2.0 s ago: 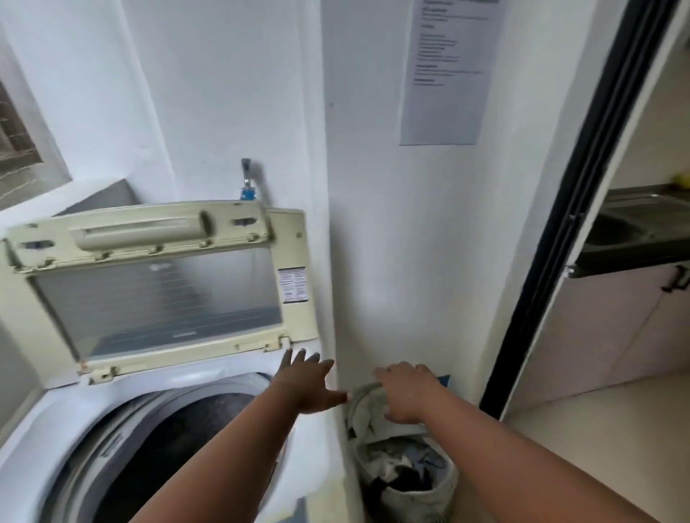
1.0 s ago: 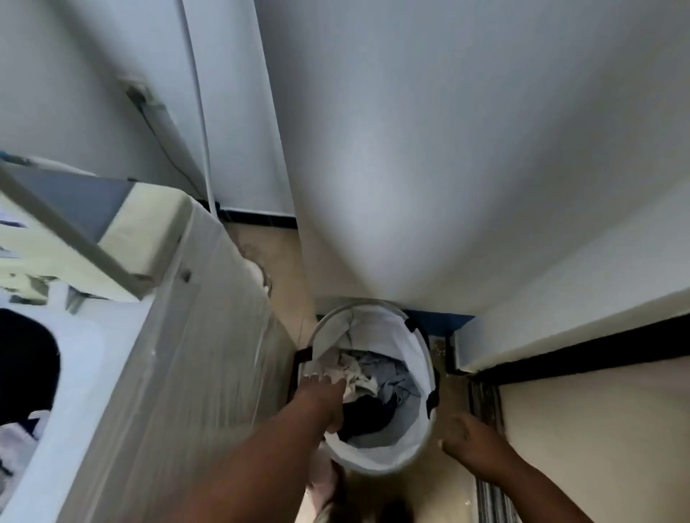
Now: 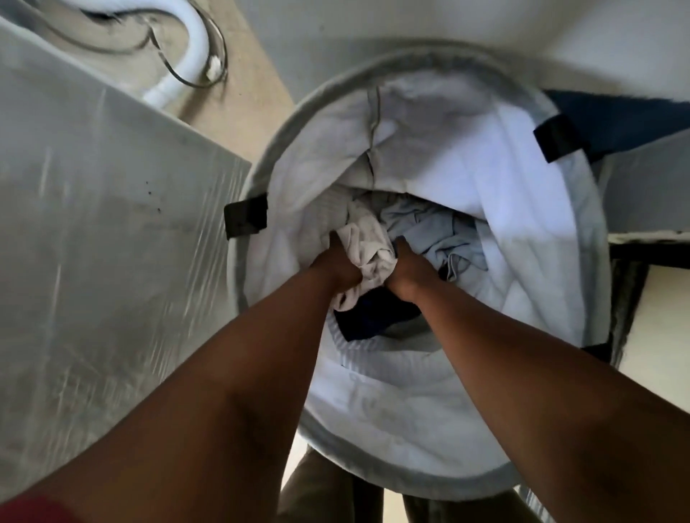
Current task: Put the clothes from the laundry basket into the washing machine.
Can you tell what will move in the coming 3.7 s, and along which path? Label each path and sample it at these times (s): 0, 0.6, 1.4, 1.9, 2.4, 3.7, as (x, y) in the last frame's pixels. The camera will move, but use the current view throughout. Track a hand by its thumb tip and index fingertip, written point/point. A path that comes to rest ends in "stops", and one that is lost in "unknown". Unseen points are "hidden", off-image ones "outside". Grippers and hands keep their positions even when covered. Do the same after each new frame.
off-white garment: (365, 253) (382, 309) hidden hidden hidden hidden
left hand: (363, 273)/(336, 232) (304, 378)/(328, 296) unknown
right hand: (382, 272)/(391, 246) (448, 354)/(464, 308) unknown

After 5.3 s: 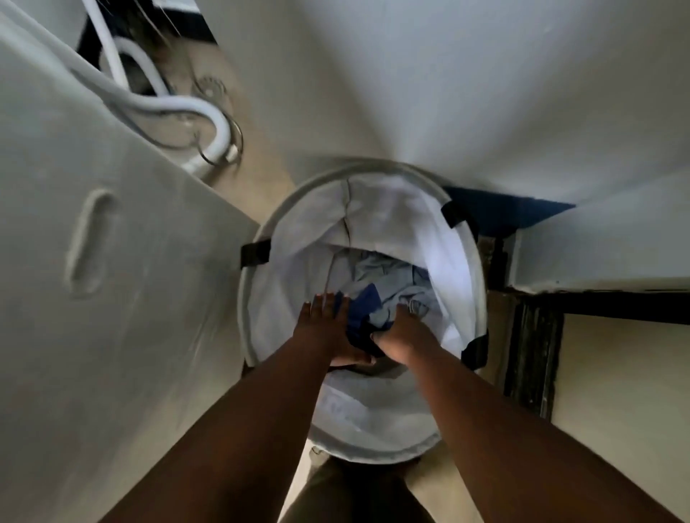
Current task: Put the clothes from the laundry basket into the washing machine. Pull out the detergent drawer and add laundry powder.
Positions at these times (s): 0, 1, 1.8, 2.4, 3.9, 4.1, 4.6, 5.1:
blue and grey clothes bundle: (377, 302) (371, 314) (333, 351) hidden outside outside outside outside
left hand: (371, 357)/(344, 290) (351, 335)/(361, 307) unknown
right hand: (367, 332)/(393, 308) (388, 312)/(396, 304) unknown

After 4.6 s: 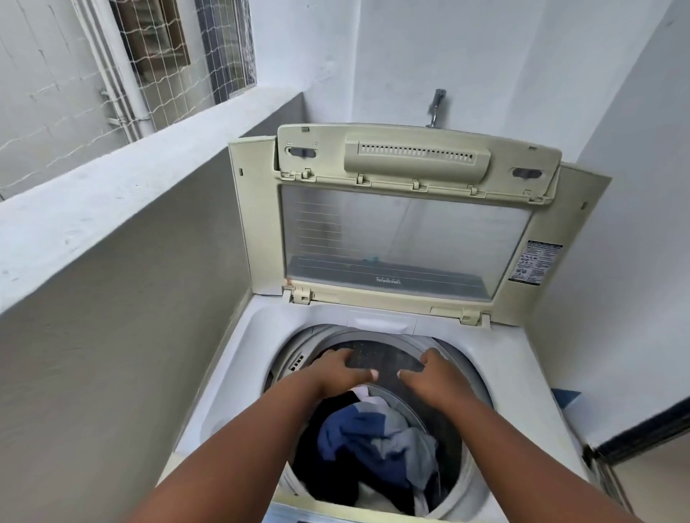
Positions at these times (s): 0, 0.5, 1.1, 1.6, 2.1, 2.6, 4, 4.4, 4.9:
white detergent drawer: (383, 324) (383, 324) (384, 322) (384, 323) (383, 324) (383, 324) (384, 339) hidden hidden
left hand: (378, 373)/(354, 350) (370, 310)/(366, 327) (369, 309)/(370, 318) (367, 309)/(371, 320) (371, 306)/(375, 322) (371, 313)/(371, 325) (331, 316)/(322, 342) (246, 339)/(196, 349) unknown
right hand: (398, 370)/(420, 358) (396, 320)/(391, 331) (398, 316)/(394, 319) (399, 315)/(392, 322) (399, 316)/(391, 322) (398, 318)/(396, 322) (416, 336)/(416, 344) (348, 337)/(378, 344) unknown

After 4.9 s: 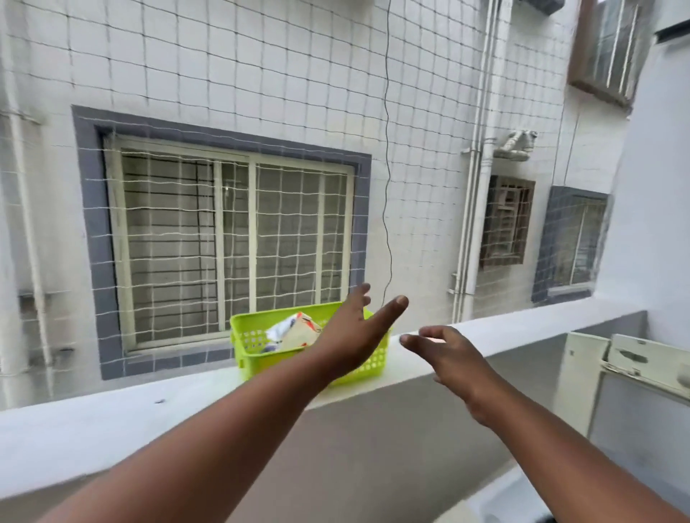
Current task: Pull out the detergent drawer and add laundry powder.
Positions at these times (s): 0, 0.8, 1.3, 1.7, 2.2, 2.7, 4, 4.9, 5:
metal spoon: hidden (308, 341) (301, 330) (308, 346) (307, 341) (319, 331) outside outside outside
orange and white detergent bag: (293, 333) (291, 355) (293, 348) (288, 354) (294, 355) (297, 353) hidden hidden hidden
left hand: (404, 298)/(373, 281) (309, 307)/(301, 322) (300, 297)/(287, 313) (297, 298)/(287, 314) (298, 301)/(285, 318) (299, 299)/(288, 320) (632, 455)/(659, 481) outside outside
right hand: (400, 336)/(413, 332) (319, 341)/(332, 335) (312, 318)/(313, 325) (314, 338)/(313, 341) (326, 328)/(324, 330) (342, 318)/(336, 323) outside outside outside

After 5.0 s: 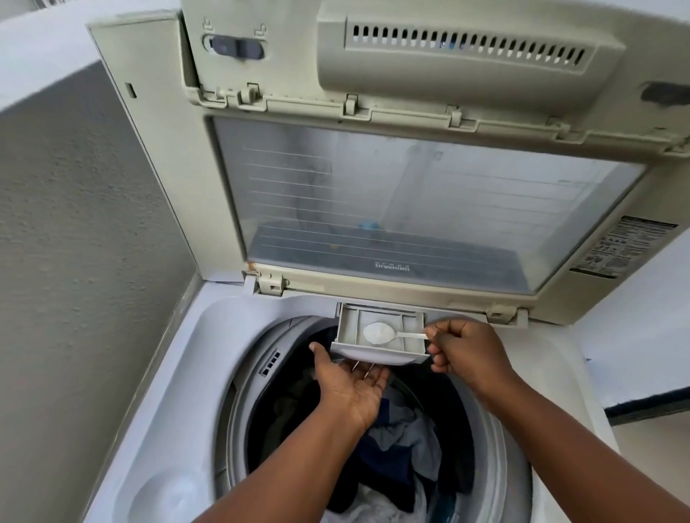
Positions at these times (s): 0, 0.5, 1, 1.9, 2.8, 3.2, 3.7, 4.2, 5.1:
metal spoon: (396, 334) (398, 335) (396, 334) (418, 315) hidden hidden hidden hidden hidden
left hand: (318, 336)/(362, 344) (323, 333)/(371, 338) (323, 332)/(371, 336) (294, 340)/(338, 355) unknown
right hand: (432, 330)/(423, 335) (431, 336)/(420, 332) (437, 347)/(425, 336) (457, 325)/(451, 318) unknown

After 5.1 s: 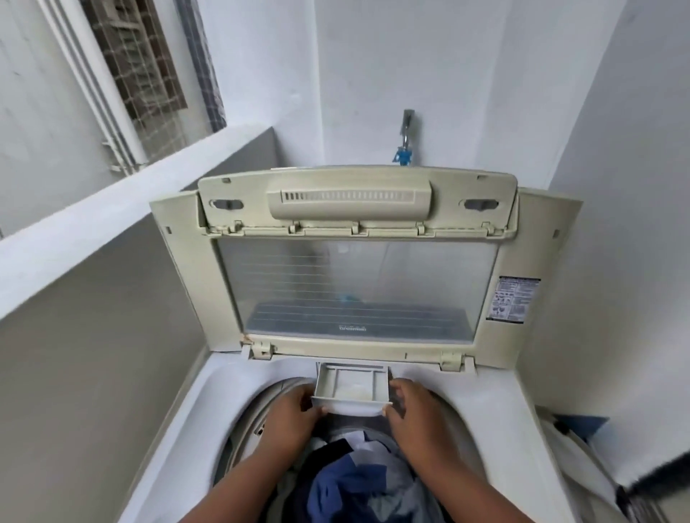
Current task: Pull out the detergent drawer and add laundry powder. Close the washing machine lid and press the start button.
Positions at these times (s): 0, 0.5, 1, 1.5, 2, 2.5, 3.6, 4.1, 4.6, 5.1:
white detergent drawer: (351, 388) (351, 384) (350, 376) (351, 373) (349, 373) (349, 373) (346, 370) (343, 376) stops
left hand: (327, 412)/(331, 396) (323, 395)/(322, 395) (323, 376)/(321, 379) (323, 377)/(316, 355) (315, 369)/(315, 357) (316, 373)/(315, 357) (317, 364)/(315, 357) (313, 378)/(315, 363) (273, 241)/(269, 206) (309, 189)/(299, 169)
right hand: (384, 407)/(385, 384) (395, 397)/(390, 388) (388, 382)/(389, 374) (383, 385)/(388, 361) (389, 381)/(391, 364) (392, 377)/(392, 363) (390, 371)/(393, 363) (397, 380)/(393, 369) (372, 235)/(376, 226) (361, 180)/(383, 167)

